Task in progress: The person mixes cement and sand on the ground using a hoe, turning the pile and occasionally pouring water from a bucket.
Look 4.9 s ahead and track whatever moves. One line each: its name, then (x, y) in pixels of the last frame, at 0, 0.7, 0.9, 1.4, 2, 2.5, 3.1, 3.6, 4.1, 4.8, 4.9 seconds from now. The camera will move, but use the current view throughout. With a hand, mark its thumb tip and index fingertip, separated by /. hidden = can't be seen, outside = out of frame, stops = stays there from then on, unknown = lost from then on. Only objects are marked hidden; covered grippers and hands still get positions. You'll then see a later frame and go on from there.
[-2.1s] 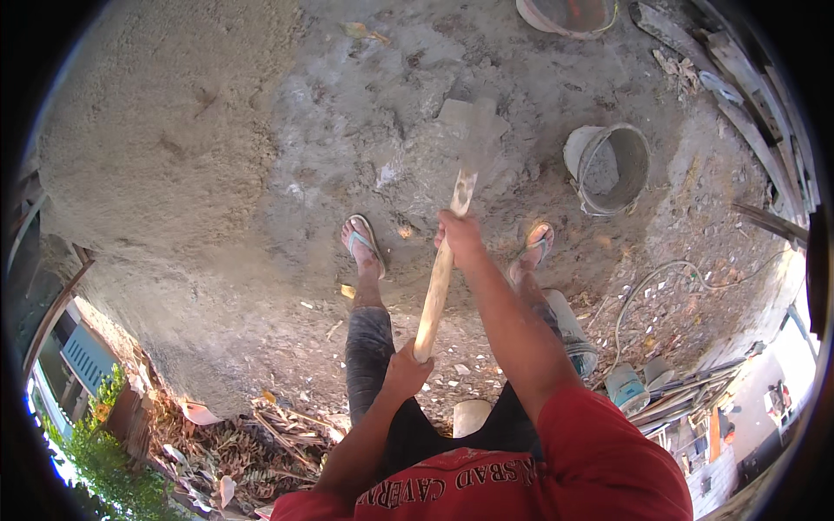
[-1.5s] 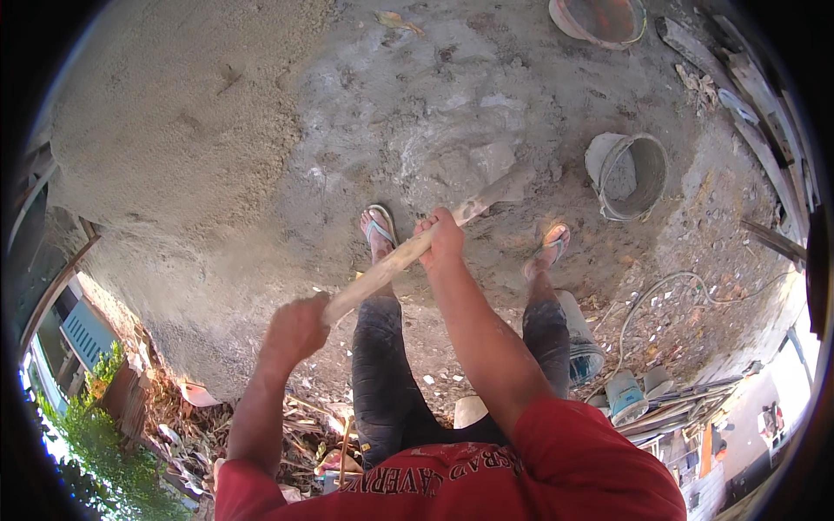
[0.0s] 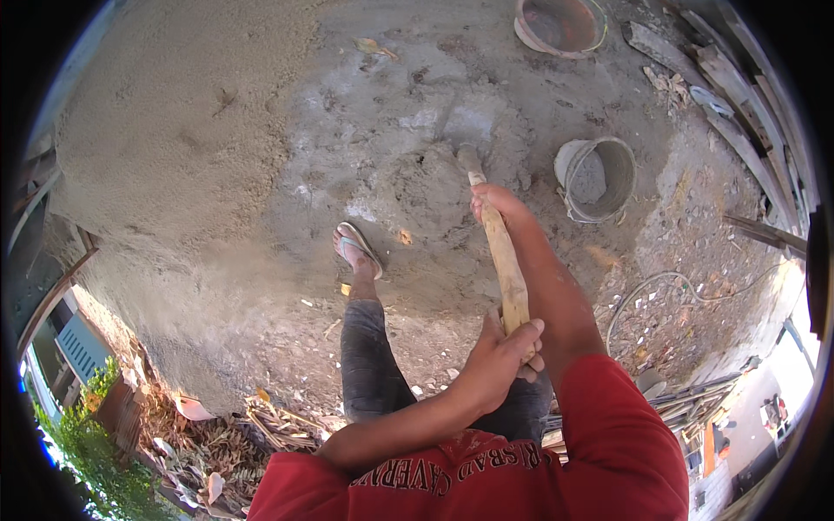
wooden-handled hoe: (493, 224) (600, 262) (599, 238) (466, 286) (416, 168) (447, 229) (671, 158) (587, 85) (511, 135) (371, 191) (398, 203)
left hand: (540, 320)/(528, 318) (510, 368)/(510, 334) (487, 305)/(488, 280) (417, 410)/(403, 401) (437, 295)/(429, 292) (486, 328)/(482, 330) (748, 309)/(737, 312) (560, 199)/(546, 179) (515, 263)/(498, 254) (454, 293)/(447, 294) (484, 285)/(479, 286)
right hand: (474, 186)/(478, 192) (604, 228)/(601, 232) (600, 215)/(601, 219) (454, 279)/(457, 280) (401, 156)/(407, 161) (436, 214)/(440, 219) (610, 80)/(605, 85) (579, 61)/(580, 62) (500, 124)/(503, 130) (361, 189)/(369, 190) (386, 204)/(393, 208)

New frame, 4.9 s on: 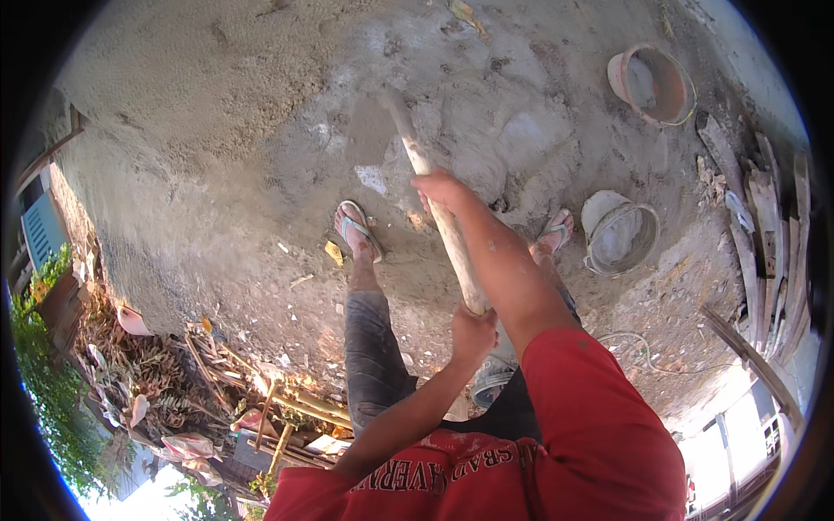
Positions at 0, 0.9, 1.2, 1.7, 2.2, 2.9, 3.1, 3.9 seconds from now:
wooden-handled hoe: (433, 193) (467, 244) (540, 276) (639, 354) (642, 330) (621, 323) (592, 301) (257, 269)
left hand: (496, 311)/(489, 309) (445, 348)/(432, 342) (568, 384)/(555, 384) (573, 476)/(564, 461) (544, 369)/(551, 342) (538, 405)/(528, 377) (497, 406)/(484, 379) (264, 280)/(259, 285)
right hand: (414, 186)/(421, 193) (461, 211)/(460, 215) (510, 219)/(513, 224) (632, 301)/(626, 304) (652, 303)/(649, 304) (623, 301)/(620, 302) (591, 286)/(588, 286) (457, 418)/(450, 420)

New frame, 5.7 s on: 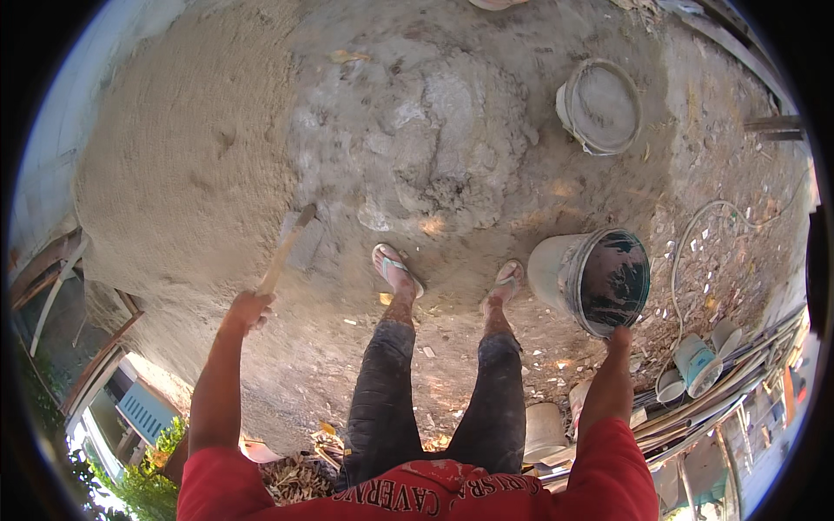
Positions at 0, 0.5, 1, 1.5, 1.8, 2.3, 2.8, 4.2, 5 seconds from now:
wooden-handled hoe: (281, 255) (323, 220) (488, 105) (415, 175) (419, 96) (411, 202) (393, 74) (438, 227) (461, 206)
large white and teal water bucket: (590, 277) (574, 295) stops
left hand: (271, 297)/(267, 304) (313, 357)/(307, 354) (485, 216)/(475, 219) (408, 299)/(401, 302) (434, 204)/(427, 210) (429, 325)/(420, 329) (373, 178)/(362, 170) (334, 276)/(339, 266) (384, 295)/(382, 282)
right hand: (610, 338)/(617, 334) (459, 255)/(465, 246) (479, 98)/(497, 102) (404, 185)/(423, 183) (412, 103)/(427, 98) (401, 208)/(421, 202) (386, 62)/(391, 73) (433, 222)/(428, 229) (450, 205)/(452, 215)

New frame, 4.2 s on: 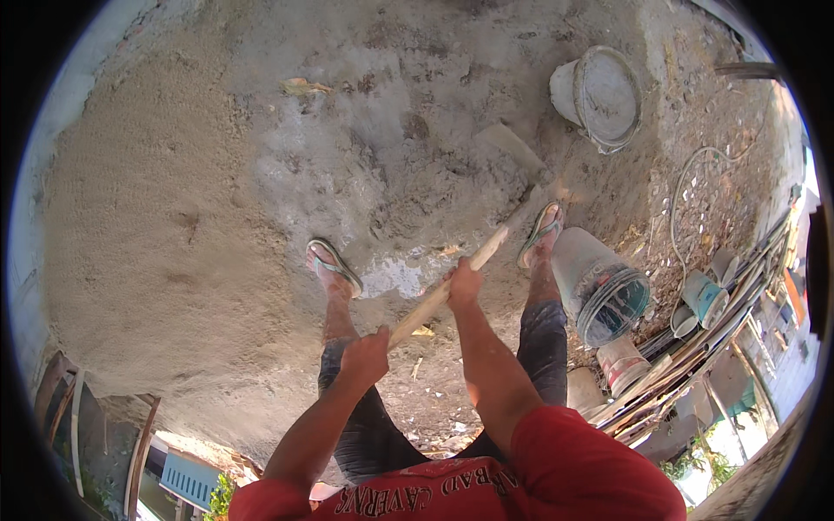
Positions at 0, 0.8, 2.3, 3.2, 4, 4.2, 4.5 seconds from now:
wooden-handled hoe: (472, 266) (493, 240) (331, 101) (118, 325) (382, 297) (428, 229) (444, 187)
left hand: (382, 352)/(383, 339) (446, 361)/(438, 346) unknown
right hand: (460, 256)/(456, 264) (474, 235)/(478, 244) (363, 81)/(352, 97) (178, 305)/(176, 294) (386, 282)/(380, 275) (434, 213)/(417, 212) (464, 131)/(440, 134)

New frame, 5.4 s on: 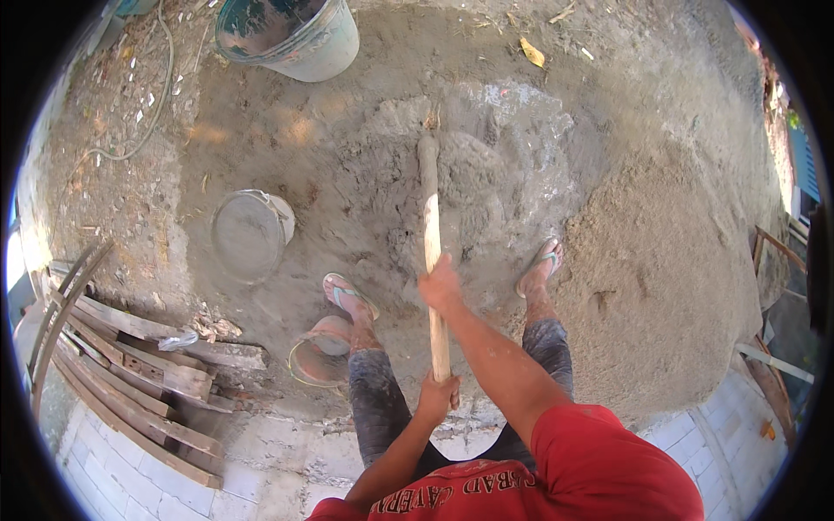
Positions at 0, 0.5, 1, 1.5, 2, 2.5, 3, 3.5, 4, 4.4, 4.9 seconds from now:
wooden-handled hoe: (433, 254) (439, 159) (485, 269) (451, 165) (489, 295) (394, 179) (488, 295) (398, 229) (492, 305) (553, 169) (488, 267)
left hand: (462, 378)/(454, 380) (449, 309)/(434, 301) (483, 403)/(471, 394) (439, 291)/(427, 278) (468, 423)/(460, 414) (408, 302)/(397, 295) (515, 414)/(509, 407) (452, 351)/(444, 347) (567, 434)/(559, 433) (521, 270)/(495, 249) (431, 360)/(422, 347)
right hand: (429, 273)/(446, 259) (417, 162)/(423, 174) (472, 289)/(484, 287) (443, 163)/(445, 174) (473, 317)/(483, 315) (383, 183)/(390, 188) (480, 308)/(495, 300) (394, 253)/(403, 244) (502, 339)/(512, 326) (544, 161)/(540, 165) (475, 261)/(472, 269)

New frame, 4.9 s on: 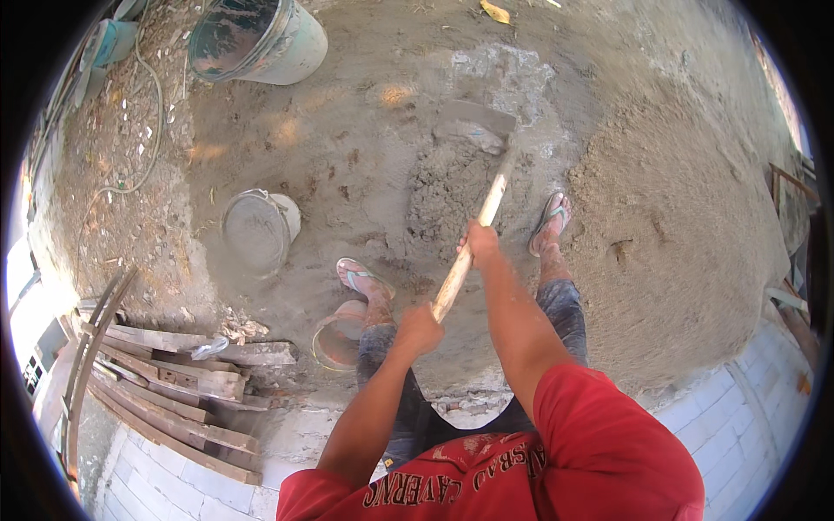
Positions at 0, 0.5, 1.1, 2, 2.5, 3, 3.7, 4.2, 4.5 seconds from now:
wooden-handled hoe: (482, 224) (508, 248) (512, 244) (522, 279) (432, 335) (571, 293) (683, 276) (705, 222) (604, 15)
left hand: (436, 325)/(428, 313) (428, 359)/(421, 344) (443, 315)/(440, 303) (455, 323)/(455, 315) (350, 387)/(348, 380) (513, 419)/(495, 398) (506, 428)/(501, 415) (484, 412)/(482, 410) (551, 366)/(553, 351)
right hand: (470, 221)/(469, 229) (483, 260)/(487, 262) (502, 237)/(496, 242) (511, 268)/(508, 270) (411, 319)/(413, 324) (545, 282)/(544, 281) (688, 283)/(688, 276) (717, 251)/(718, 239) (652, 43)/(658, 38)

